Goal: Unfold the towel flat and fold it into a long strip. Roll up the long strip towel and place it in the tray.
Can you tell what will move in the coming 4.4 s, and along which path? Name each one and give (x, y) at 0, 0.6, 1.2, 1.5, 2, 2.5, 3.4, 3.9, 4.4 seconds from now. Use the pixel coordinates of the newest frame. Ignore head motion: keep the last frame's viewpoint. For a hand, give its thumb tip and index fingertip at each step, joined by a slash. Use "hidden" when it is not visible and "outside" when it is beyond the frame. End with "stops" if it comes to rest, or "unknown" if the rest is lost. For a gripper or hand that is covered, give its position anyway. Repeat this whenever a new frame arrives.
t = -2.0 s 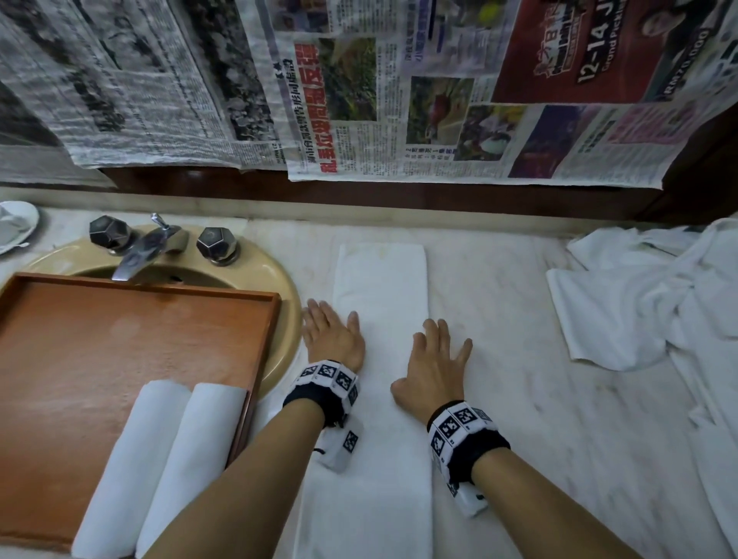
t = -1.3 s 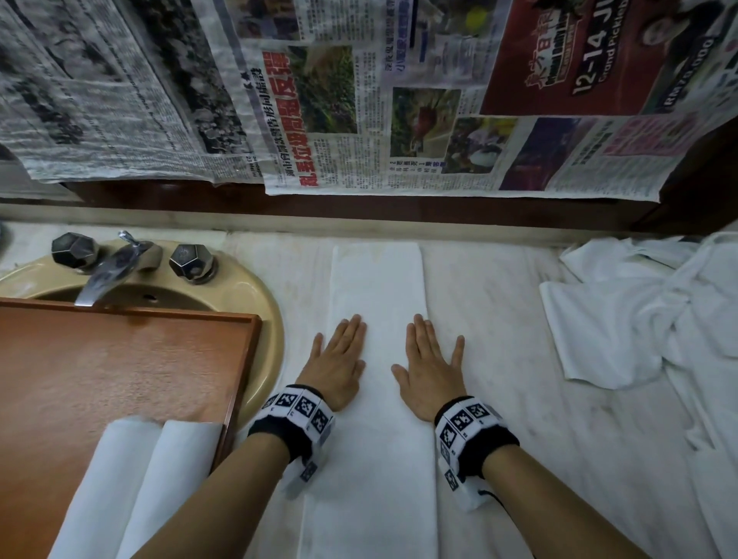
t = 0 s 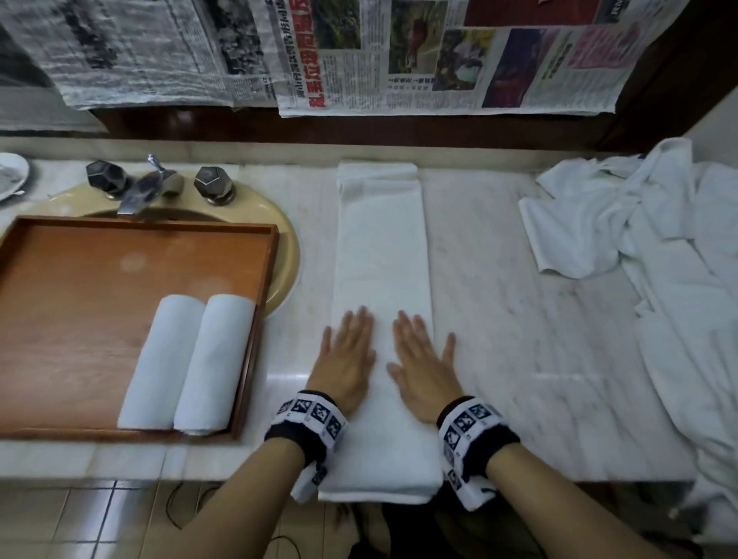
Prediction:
white towel: (383, 328) (381, 335) (381, 321) (382, 310) (381, 314) (381, 319) (380, 329) (380, 329) (382, 320)
left hand: (361, 344)/(355, 310) (323, 383)/(311, 348) (364, 353)/(364, 317) (364, 368)/(365, 331) (343, 408)/(337, 369) (343, 424)/(343, 380) (327, 454)/(322, 460) (313, 442)/(315, 447) (334, 401)/(306, 370)
right hand: (398, 357)/(409, 319) (434, 388)/(450, 352) (401, 359)/(407, 322) (394, 374)/(396, 332) (415, 413)/(428, 372) (407, 423)/(415, 378) (398, 444)/(394, 442) (408, 460)/(396, 455) (421, 408)/(446, 374)

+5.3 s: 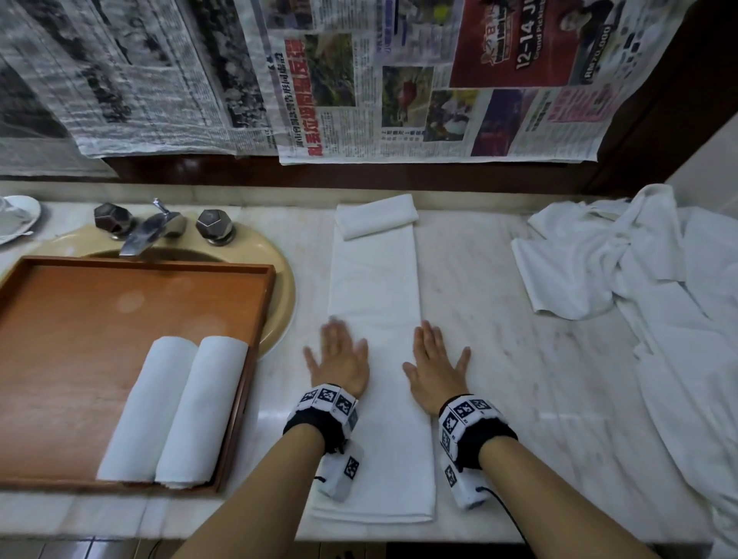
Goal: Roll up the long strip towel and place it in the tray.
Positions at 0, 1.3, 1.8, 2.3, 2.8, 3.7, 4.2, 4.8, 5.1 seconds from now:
left hand: (353, 335)/(329, 323) (324, 460)/(324, 418) (329, 510)/(332, 499) (323, 487)/(320, 480) (323, 479)/(333, 477) (329, 472)/(334, 458) (330, 469)/(343, 462) (334, 468)/(344, 450) (334, 456)/(342, 448)
right hand: (404, 363)/(417, 329) (414, 466)/(420, 419) (417, 510)/(407, 502) (431, 491)/(423, 495) (423, 501)/(416, 502) (424, 474)/(418, 470) (426, 514)/(414, 504) (428, 467)/(405, 452) (422, 464)/(413, 461)

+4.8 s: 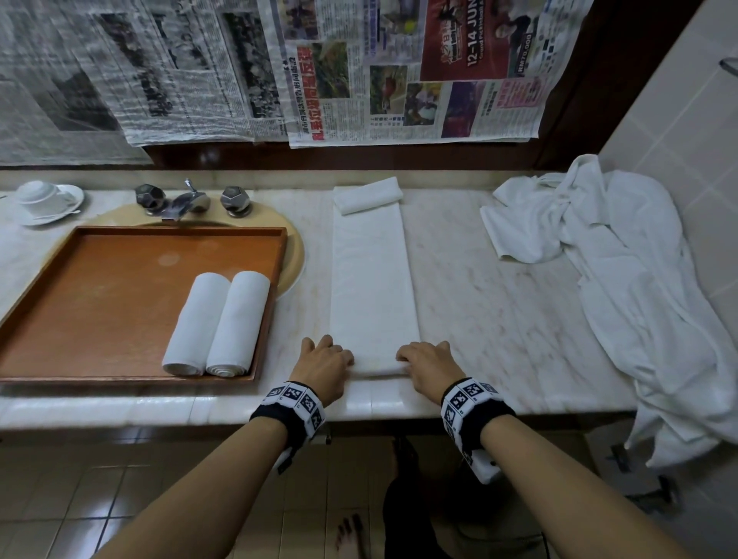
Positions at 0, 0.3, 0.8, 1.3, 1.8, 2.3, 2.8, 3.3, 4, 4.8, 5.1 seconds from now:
left hand: (344, 365)/(350, 356) (343, 357)/(349, 354) (358, 370)/(353, 362) (351, 367)/(350, 361) (352, 359)/(355, 361) (353, 360)/(354, 355) (352, 359)/(357, 355) (365, 371)/(360, 365) (347, 392)/(366, 378) (359, 387)/(371, 368) (356, 364)/(368, 357)
right hand: (416, 363)/(399, 355) (412, 362)/(405, 361) (404, 385)/(401, 376) (406, 366)/(399, 359) (401, 372)/(396, 372) (406, 362)/(393, 355) (399, 358)/(393, 359) (384, 367)/(379, 363) (388, 371)/(379, 363) (401, 379)/(385, 358) (393, 396)/(386, 354)

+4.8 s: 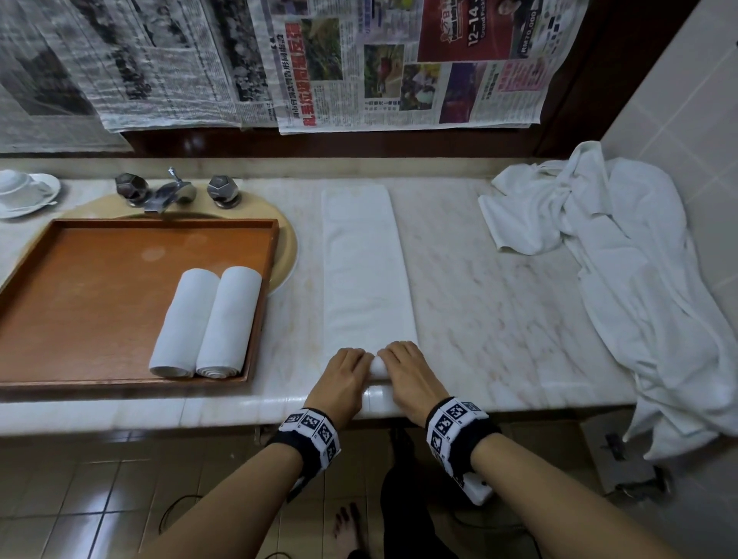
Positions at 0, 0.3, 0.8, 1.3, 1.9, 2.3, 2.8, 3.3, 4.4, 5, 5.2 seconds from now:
white towel: (367, 285) (366, 282) (364, 283) (368, 291) (366, 297) (365, 291) (369, 294) (366, 305) (372, 315) stops
left hand: (356, 385)/(368, 365) (353, 362)/(365, 354) (349, 369)/(367, 353) (350, 386)/(368, 356) (356, 384)/(371, 355) (355, 361)/(370, 342) (357, 345)/(371, 329) (352, 372)/(366, 349) (351, 367)/(367, 342) (353, 373)/(365, 350) (356, 348)/(368, 333)
right hand: (400, 377)/(382, 355) (391, 393)/(383, 351) (386, 374)/(381, 349) (389, 357)/(376, 346) (389, 355)/(377, 342) (395, 355)/(378, 342) (397, 358)/(378, 332) (381, 369)/(376, 342) (386, 347)/(379, 333) (383, 350)/(375, 335) (397, 363)/(382, 341)

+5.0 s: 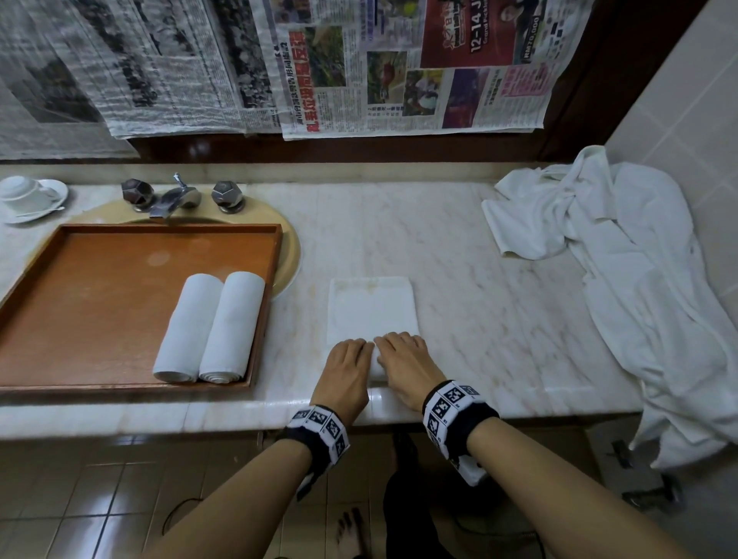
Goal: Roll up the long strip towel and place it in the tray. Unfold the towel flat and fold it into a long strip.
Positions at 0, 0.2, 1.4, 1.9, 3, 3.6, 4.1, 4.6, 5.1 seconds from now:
white towel: (372, 326) (373, 324) (371, 339) (375, 332) (376, 325) (151, 279) (148, 325) stops
left hand: (355, 379)/(367, 355) (359, 353)/(371, 338) (360, 347)/(370, 337) (355, 370)/(362, 316) (374, 346)/(366, 317) (167, 282)/(148, 290) (157, 308)/(150, 332) (159, 309)/(155, 331) (155, 272)/(144, 278)
right hand: (386, 356)/(377, 340) (400, 368)/(385, 346) (383, 381)/(383, 345) (375, 330)/(374, 314) (378, 351)/(389, 318) (217, 310)/(254, 279) (217, 324)/(262, 301) (217, 323)/(264, 301) (231, 288)/(273, 263)

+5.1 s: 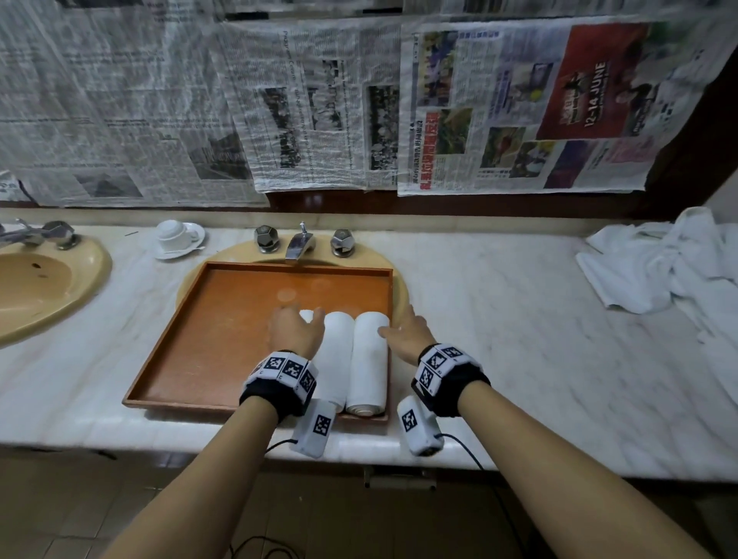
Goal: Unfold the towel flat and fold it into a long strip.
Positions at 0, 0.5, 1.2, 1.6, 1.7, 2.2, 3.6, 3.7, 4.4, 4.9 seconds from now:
white towel: (304, 357) hidden hidden hidden hidden hidden hidden hidden (343, 327) (343, 327)
white towel with small label: hidden outside outside outside outside outside outside outside (729, 184) (539, 343)
left hand: (318, 309)/(300, 313) (677, 311)/(676, 311) outside outside outside outside outside outside outside (488, 258)/(467, 257)
right hand: (379, 327)/(406, 306) (706, 345)/(712, 327) outside outside outside outside outside outside outside (566, 284)/(571, 263)

